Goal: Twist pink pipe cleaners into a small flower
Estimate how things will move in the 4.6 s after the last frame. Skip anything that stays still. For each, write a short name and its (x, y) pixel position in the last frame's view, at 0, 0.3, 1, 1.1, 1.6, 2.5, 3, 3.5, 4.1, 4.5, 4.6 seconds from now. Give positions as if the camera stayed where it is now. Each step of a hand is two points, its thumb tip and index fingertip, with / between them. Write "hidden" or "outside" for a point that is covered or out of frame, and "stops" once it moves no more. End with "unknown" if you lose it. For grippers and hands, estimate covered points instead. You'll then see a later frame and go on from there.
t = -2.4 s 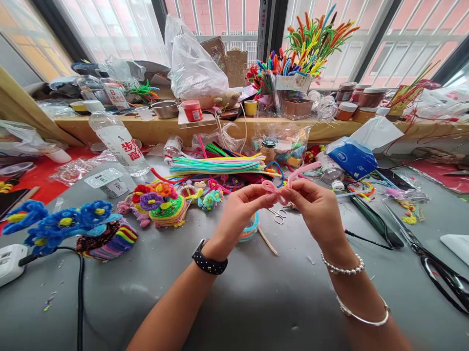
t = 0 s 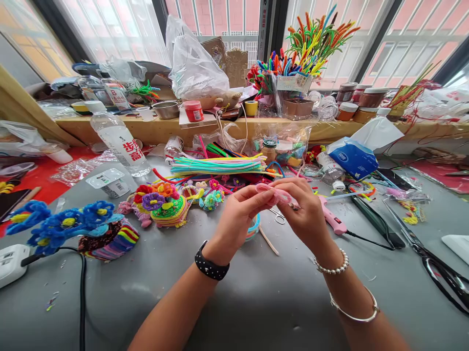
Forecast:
pink pipe cleaner with loops: (278, 195) (266, 188) (282, 197) (281, 197) (277, 197) (270, 187) (271, 189) stops
left hand: (273, 192)/(271, 193) (266, 187)/(263, 189) (280, 198)/(279, 198) (280, 200)/(280, 199) (273, 195)/(273, 196) (267, 188)/(265, 189) (274, 194)/(269, 186) (275, 194)/(263, 187) (272, 192)/(265, 186) (267, 188)/(263, 187) (267, 188)/(264, 188)
right hand: (273, 196)/(269, 196) (266, 201)/(265, 205) (280, 204)/(274, 198) (284, 203)/(277, 199) (281, 199)/(274, 199) (275, 199)/(276, 187) (279, 194)/(271, 188) (280, 195)/(269, 190) (284, 195)/(272, 194) (275, 195)/(274, 198) (276, 194)/(275, 198)

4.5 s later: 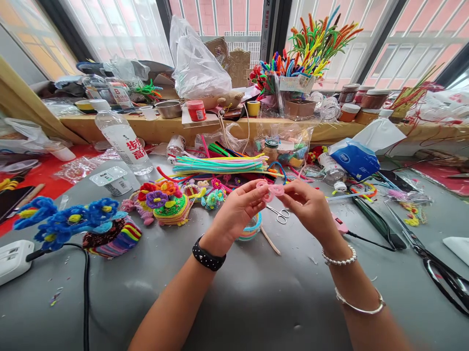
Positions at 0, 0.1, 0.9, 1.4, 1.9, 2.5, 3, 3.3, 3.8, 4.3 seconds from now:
pink pipe cleaner with loops: (271, 190) (273, 190) (284, 197) (268, 187) (275, 194) (277, 199) (283, 198) (284, 199) (288, 200) (285, 192)
left hand: (270, 188)/(266, 187) (270, 187)/(266, 188) (285, 197)/(275, 190) (268, 186)/(262, 183) (274, 192)/(270, 188) (275, 191)/(268, 188) (282, 199)/(278, 197) (285, 202)/(279, 199) (287, 202)/(279, 199) (283, 200)/(275, 197)
right hand: (277, 195)/(277, 198) (278, 193)/(277, 197) (282, 191)/(280, 198) (277, 204)/(274, 192) (279, 202)/(275, 203) (271, 205)/(271, 199) (286, 197)/(285, 198) (292, 192)/(293, 192) (293, 182)/(293, 184) (279, 193)/(280, 200)

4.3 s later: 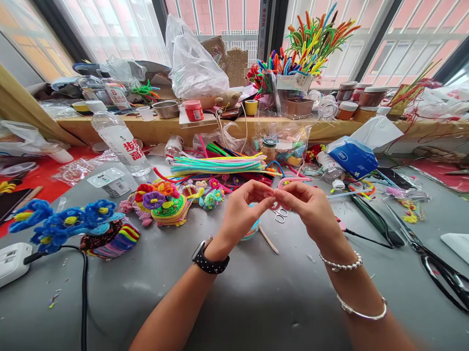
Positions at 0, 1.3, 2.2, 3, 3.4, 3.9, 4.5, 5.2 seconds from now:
pink pipe cleaner with loops: (281, 191) (284, 196) (284, 198) (274, 187) (271, 189) (272, 192) stops
left hand: (280, 199)/(272, 196) (285, 202)/(279, 195) (287, 207)/(284, 190) (266, 187)/(270, 181) (270, 189)/(266, 190) (273, 191)/(257, 185) (272, 192)/(254, 188) (276, 194)/(255, 190)
right hand: (276, 193)/(277, 199) (287, 184)/(290, 197) (283, 186)/(281, 196) (279, 190)/(281, 198) (283, 188)/(281, 199) (281, 190)/(280, 194) (278, 198)/(279, 192) (278, 197)/(277, 204)

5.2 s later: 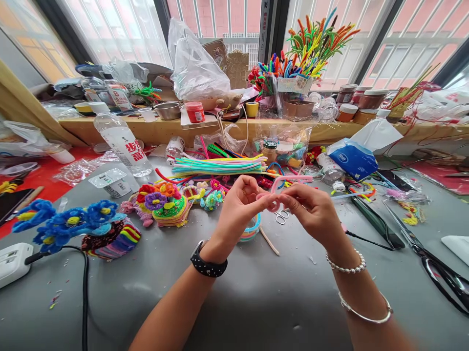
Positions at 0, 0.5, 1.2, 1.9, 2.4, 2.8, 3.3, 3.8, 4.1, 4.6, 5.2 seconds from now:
left hand: (278, 195)/(257, 191) (275, 192)/(253, 192) (275, 192)/(253, 192) (273, 191)/(258, 182) (271, 192)/(255, 185) (269, 188)/(254, 184) (257, 180)/(260, 185) (269, 187)/(269, 197) (270, 188)/(269, 204) (272, 193)/(271, 204) (271, 200)/(275, 192)
right hand: (280, 198)/(278, 206) (281, 191)/(275, 201) (286, 189)/(277, 200) (279, 193)/(275, 202) (276, 196)/(274, 207) (274, 194)/(271, 207) (280, 190)/(274, 200) (279, 193)/(276, 205) (280, 194)/(277, 206) stops

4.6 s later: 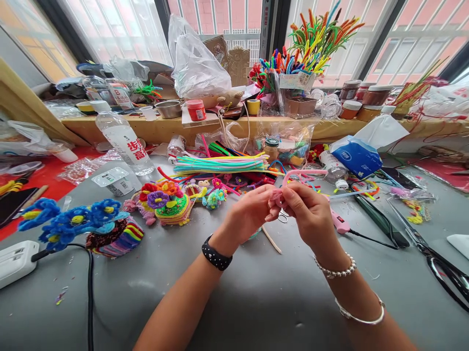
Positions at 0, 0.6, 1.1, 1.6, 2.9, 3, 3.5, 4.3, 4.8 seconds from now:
pink pipe cleaner with loops: (278, 196) (279, 194) (281, 193) (282, 190) (287, 198) (286, 199) (287, 199) (286, 204) (285, 204)
left hand: (274, 191)/(273, 203) (273, 198)/(278, 190) (272, 196)/(277, 195) (279, 192)/(276, 186) (292, 206)/(286, 209) (291, 206)/(284, 209) (290, 206)/(281, 208) (289, 207)/(284, 204) (287, 208)/(290, 208)
right hand: (283, 191)/(277, 203) (285, 191)/(279, 204) (285, 191)/(278, 202) (290, 186)/(280, 199) (295, 185)/(295, 197) (293, 185)/(297, 201) (290, 186)/(291, 204) (285, 195)/(296, 212) (281, 197)/(288, 212)

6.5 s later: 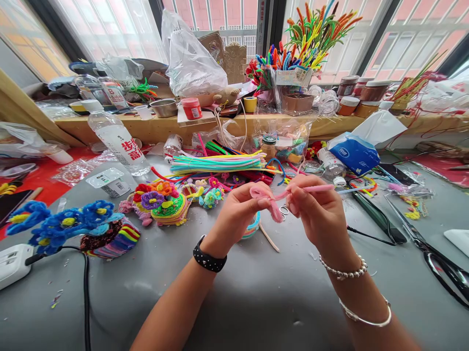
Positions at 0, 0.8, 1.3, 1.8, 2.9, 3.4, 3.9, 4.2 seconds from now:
pink pipe cleaner with loops: (273, 199) (274, 190) (277, 191) (278, 179) (274, 188) (277, 187) (269, 203) (267, 193)
left hand: (272, 200)/(270, 206) (272, 190)/(272, 195) (273, 189)/(278, 195) (274, 188)/(274, 191) (262, 197)/(264, 187) (264, 183)/(264, 170) (276, 206)/(268, 191) (268, 193)/(257, 185)
right hand: (294, 189)/(291, 192) (296, 179)/(292, 177) (288, 188)/(284, 191) (295, 181)/(291, 174) (285, 189)/(275, 195) (281, 192)/(276, 192) (272, 203)/(274, 207) (281, 185)/(284, 187)

